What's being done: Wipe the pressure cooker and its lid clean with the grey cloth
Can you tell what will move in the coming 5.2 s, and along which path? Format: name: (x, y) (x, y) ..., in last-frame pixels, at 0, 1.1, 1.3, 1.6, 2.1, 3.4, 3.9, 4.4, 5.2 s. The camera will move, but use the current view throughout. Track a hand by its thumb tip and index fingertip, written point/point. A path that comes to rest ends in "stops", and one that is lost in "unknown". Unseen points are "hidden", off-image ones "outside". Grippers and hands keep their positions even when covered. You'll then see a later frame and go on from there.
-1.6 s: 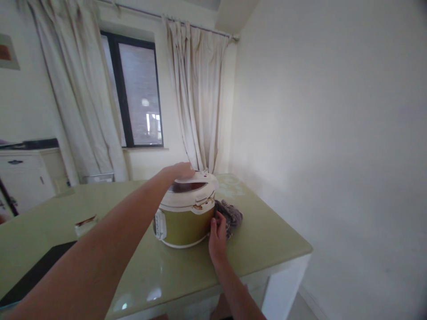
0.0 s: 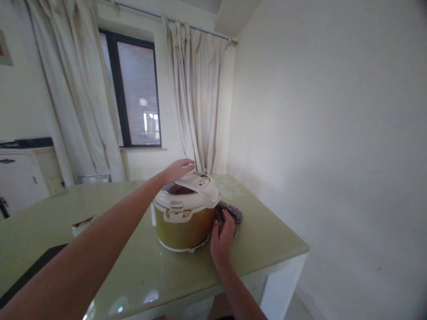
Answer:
green and white pressure cooker: (186, 214) (188, 218) (197, 216) (226, 199) (229, 193) stops
grey patterned cloth: (231, 216) (243, 217) (246, 217) (259, 217) (256, 220) (255, 221) (258, 226) (258, 223) (256, 218)
left hand: (194, 167)/(193, 166) (174, 247)/(160, 215) (189, 243)/(167, 214) (219, 222)/(197, 202) unknown
right hand: (220, 222)/(223, 211) (248, 226)/(253, 213) (249, 224)/(257, 212) (253, 224)/(263, 215) (256, 220)/(262, 216) (258, 220)/(264, 217) (261, 228)/(268, 223) unknown

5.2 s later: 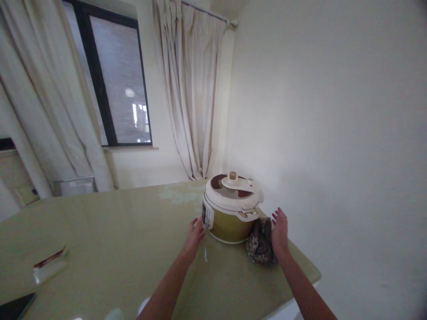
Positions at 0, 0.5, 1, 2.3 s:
green and white pressure cooker: (231, 209) (233, 209) (201, 219) (182, 224)
grey patterned cloth: (262, 242) (262, 242) (262, 242) (257, 271)
left hand: (199, 216)/(200, 219) (206, 210)/(210, 210) (176, 228)/(178, 226) (167, 256)/(145, 234)

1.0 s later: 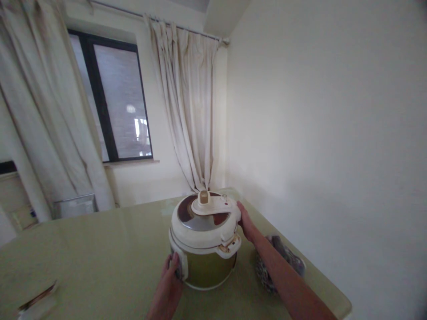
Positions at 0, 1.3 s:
green and white pressure cooker: (205, 241) (184, 249)
grey patterned cloth: (277, 265) (273, 304)
left hand: (178, 254)/(179, 251) (169, 290)/(144, 263)
right hand: (237, 202)/(228, 202) (266, 274)/(258, 257)

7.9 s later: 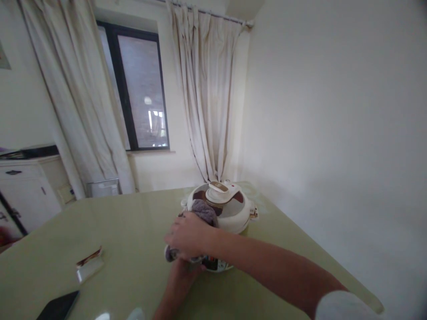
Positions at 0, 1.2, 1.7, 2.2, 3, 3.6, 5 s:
grey patterned cloth: (197, 227) (221, 212) (200, 191) (198, 187) (199, 186) (198, 200) (200, 201)
left hand: (202, 264)/(193, 245) (201, 262)/(187, 238) (188, 255)/(176, 235) (203, 189)/(201, 183) (203, 184)/(200, 182) (196, 203)/(188, 192) (201, 206)/(199, 195)
right hand: (174, 250)/(173, 238) (204, 228)/(202, 215) (175, 199)/(177, 189) unknown

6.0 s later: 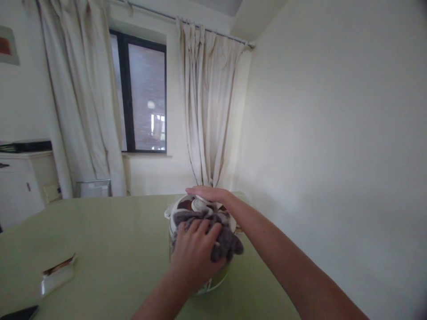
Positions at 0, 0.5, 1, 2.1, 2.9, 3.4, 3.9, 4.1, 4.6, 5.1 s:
grey patterned cloth: (210, 233) (179, 191) hidden (221, 239) (200, 233) (184, 229) (227, 236) (220, 284) (208, 228) (170, 214)
left hand: (221, 248)/(219, 224) (186, 190)/(185, 189) unknown
right hand: (184, 189)/(185, 195) (183, 189)/(186, 188) (181, 189)/(188, 196) (182, 194)/(188, 201) (185, 188)/(188, 198) (186, 185)/(185, 196) (184, 188)/(186, 199) (183, 195)/(189, 202) (191, 178)/(184, 193) (188, 183)/(185, 193)

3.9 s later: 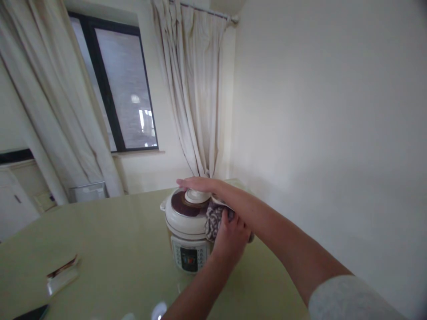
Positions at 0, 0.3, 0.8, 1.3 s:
grey patterned cloth: (222, 220) (219, 262) (201, 215) (165, 206)
left hand: (246, 230)/(250, 219) (232, 285)/(234, 277) (196, 226)/(202, 212) (162, 210)/(161, 205)
right hand: (174, 180)/(179, 191) (174, 187)/(182, 193) (180, 170)/(177, 185) (178, 175)/(177, 185)

